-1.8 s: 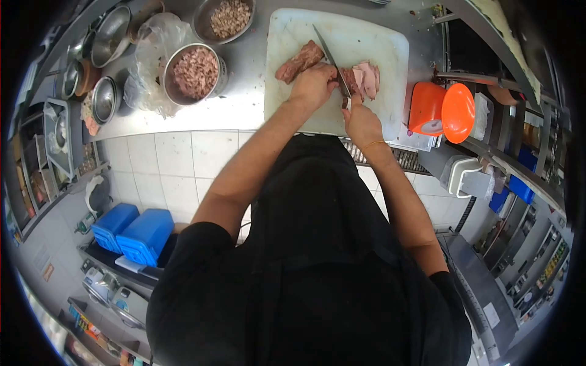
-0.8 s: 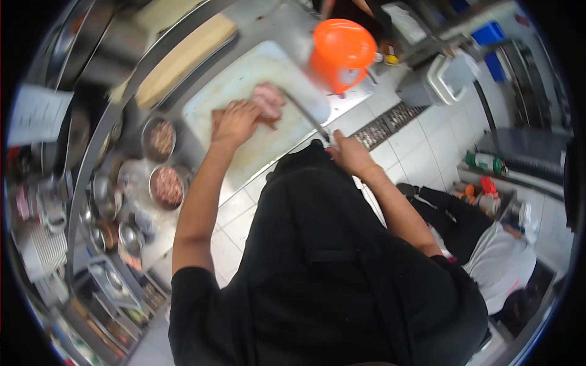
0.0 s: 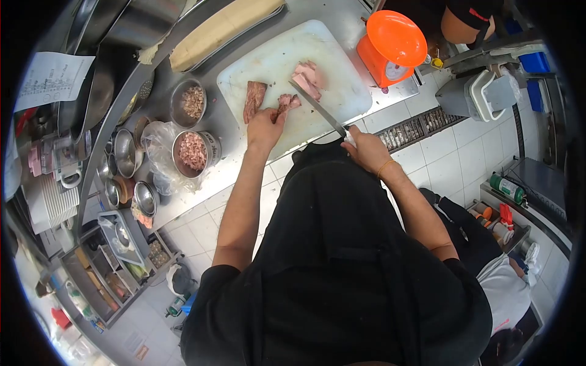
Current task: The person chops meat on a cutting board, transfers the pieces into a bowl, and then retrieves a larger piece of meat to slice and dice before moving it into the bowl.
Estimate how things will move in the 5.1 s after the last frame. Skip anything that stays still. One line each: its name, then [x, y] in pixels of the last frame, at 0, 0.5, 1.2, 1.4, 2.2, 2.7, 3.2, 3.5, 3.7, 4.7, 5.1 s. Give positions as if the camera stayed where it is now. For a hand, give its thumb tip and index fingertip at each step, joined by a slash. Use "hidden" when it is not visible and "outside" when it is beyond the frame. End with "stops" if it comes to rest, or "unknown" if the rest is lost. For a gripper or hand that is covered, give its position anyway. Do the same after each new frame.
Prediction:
large kitchen knife: [324, 113] [318, 112] [314, 120] [308, 120] [308, 120] [318, 115] [311, 123] [306, 124] [307, 124] [294, 110] [285, 104]
small piece of cooked meat: [286, 104] [288, 112] [288, 110] [289, 107] [292, 115] stops
left hand: [283, 114]/[277, 116] [290, 111]/[283, 116] [296, 114]/[294, 106] [299, 117]/[292, 122] [291, 112]/[287, 112] [290, 109]/[282, 114] [286, 107]/[277, 109] [287, 112]/[282, 103] [285, 109]/[283, 103] stops
right hand: [345, 145]/[353, 134] [325, 140]/[330, 129] [319, 148]/[326, 138] [323, 149]/[330, 137] [327, 147]/[335, 136] [338, 147]/[346, 138] [331, 156]/[340, 147] [325, 157]/[334, 150] [324, 157]/[333, 151] [309, 141]/[319, 136] [303, 130]/[312, 121]

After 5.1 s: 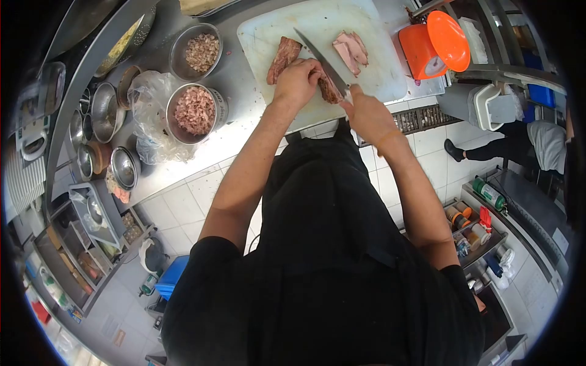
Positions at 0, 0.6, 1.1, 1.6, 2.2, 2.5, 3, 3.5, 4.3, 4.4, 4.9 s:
large kitchen knife: [330, 71] [324, 77] [331, 90] [318, 65] [328, 89] [321, 75] [331, 93] [328, 91] [371, 82] [373, 85] [357, 101]
left hand: [317, 75]/[318, 70] [316, 75]/[315, 71] [313, 75]/[313, 69] [313, 75]/[313, 69] [312, 73]/[312, 68] [312, 73]/[313, 69] [318, 92]/[312, 72] [315, 86]/[312, 71] [308, 82]/[324, 58] [313, 84]/[332, 59] [315, 96]/[324, 55]
right hand: [346, 104]/[356, 96] [333, 112]/[345, 106] [343, 128]/[356, 120] [329, 99]/[341, 89] [337, 127]/[349, 120] [328, 110]/[340, 104] [340, 130]/[352, 124] [335, 128]/[347, 121] [384, 120]/[392, 113] [385, 123]/[394, 118] [376, 132]/[383, 127]

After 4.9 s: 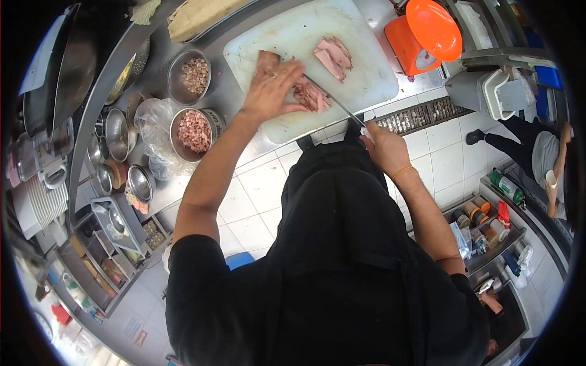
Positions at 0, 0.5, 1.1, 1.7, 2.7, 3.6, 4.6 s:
large kitchen knife: [343, 108] [359, 93] [338, 85] [339, 84] [313, 73] [314, 88] [308, 100]
left hand: [301, 108]/[303, 66] [315, 113]/[323, 88] [326, 96]/[321, 86] [299, 85]/[277, 72] [306, 91]/[306, 84] [305, 94]/[304, 89] [295, 97]/[295, 90]
right hand: [365, 137]/[373, 132] [379, 123]/[387, 113] [356, 115]/[367, 107] [355, 114]/[366, 108] [329, 96]/[338, 87] [327, 117]/[338, 107] [324, 131]/[335, 122]

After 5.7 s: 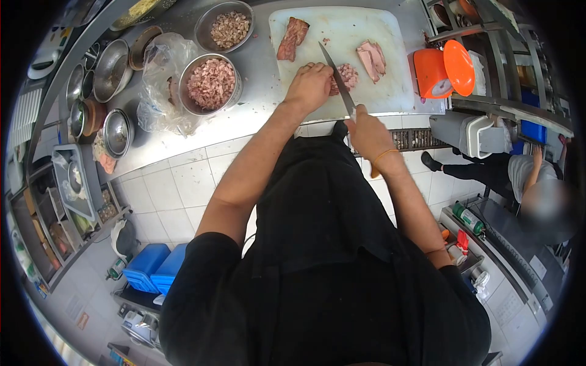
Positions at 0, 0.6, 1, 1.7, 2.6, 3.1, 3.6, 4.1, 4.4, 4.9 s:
large kitchen knife: [342, 87] [334, 86] [335, 86] [337, 91] [326, 73] [324, 82] [316, 80] [317, 91] [313, 81] [310, 78]
browned slab of meat: [292, 38] [292, 38] [292, 38] [292, 38] [292, 38] [292, 38] [292, 38] [292, 38] [285, 33] [277, 30]
left hand: [327, 80]/[329, 75] [321, 80]/[324, 76] [319, 82]/[321, 75] [322, 92]/[323, 78] [313, 86]/[320, 81] [303, 88]/[310, 79] [300, 93]/[308, 84] [303, 97]/[306, 90] [307, 94]/[309, 92] [303, 95]/[307, 91]
right hand: [349, 121]/[360, 118] [339, 120]/[349, 115] [342, 121]/[352, 114] [346, 125]/[357, 119] [332, 104]/[344, 97] [331, 111]/[343, 107] [318, 111]/[330, 106] [323, 123]/[335, 119] [316, 111]/[329, 105] [313, 109]/[324, 105]

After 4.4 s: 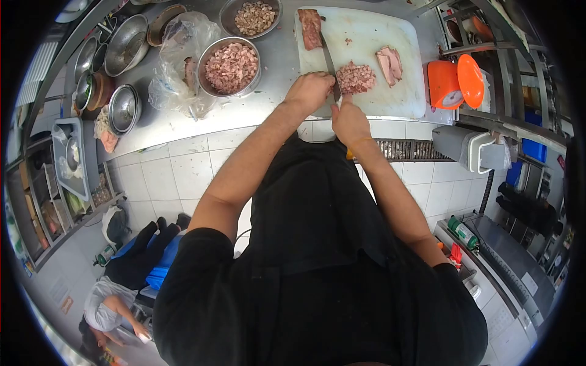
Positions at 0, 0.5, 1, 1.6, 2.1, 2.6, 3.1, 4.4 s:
large kitchen knife: [333, 78] [331, 75] [342, 81] [337, 85] [334, 75] [385, 88] [359, 105] [417, 102]
left hand: [327, 89]/[329, 87] [322, 89]/[326, 86] [328, 93]/[327, 90] [327, 94]/[329, 91] [327, 92]/[328, 89] [363, 89]/[349, 62] [368, 80]/[367, 66] [385, 63]/[378, 47]
right hand: [333, 107]/[346, 103] [330, 105]/[342, 102] [350, 112]/[360, 106] [341, 117]/[352, 112] [335, 105]/[345, 99] [387, 121]/[395, 117] [346, 126]/[353, 127] [414, 134]/[421, 132]

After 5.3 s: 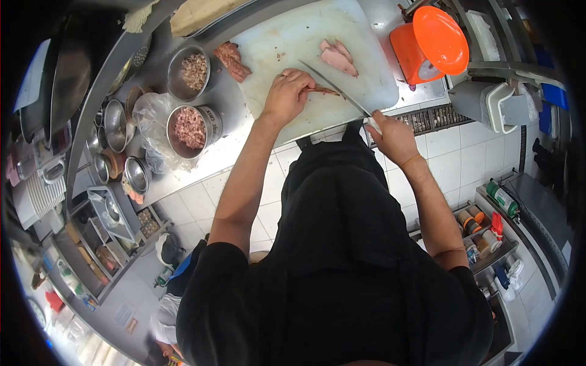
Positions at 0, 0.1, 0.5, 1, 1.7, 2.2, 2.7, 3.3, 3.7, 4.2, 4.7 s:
large kitchen knife: [346, 96] [341, 103] [337, 109] [337, 110] [336, 106] [331, 114] [332, 118] [326, 116] [321, 112] [313, 116] [302, 104]
thin slice of cooked meat: [320, 90] [316, 94] [311, 102] [313, 103] [313, 104] [311, 110] stops
left hand: [304, 94]/[309, 86] [300, 99]/[305, 90] [302, 105]/[302, 90] [301, 97]/[301, 89] [299, 103]/[298, 97] [298, 104]/[293, 96] [297, 105]/[293, 98] [297, 105]/[295, 100] [297, 104]/[295, 101] [295, 108]/[293, 103] [295, 110]/[294, 105]
right hand: [369, 128]/[378, 120] [366, 135]/[373, 127] [361, 143]/[368, 132] [360, 140]/[366, 127] [362, 137]/[368, 125] [356, 147]/[363, 137] [355, 153]/[363, 139] [353, 153]/[361, 139] [343, 144]/[351, 133] [338, 148]/[346, 134] [321, 131]/[330, 116]

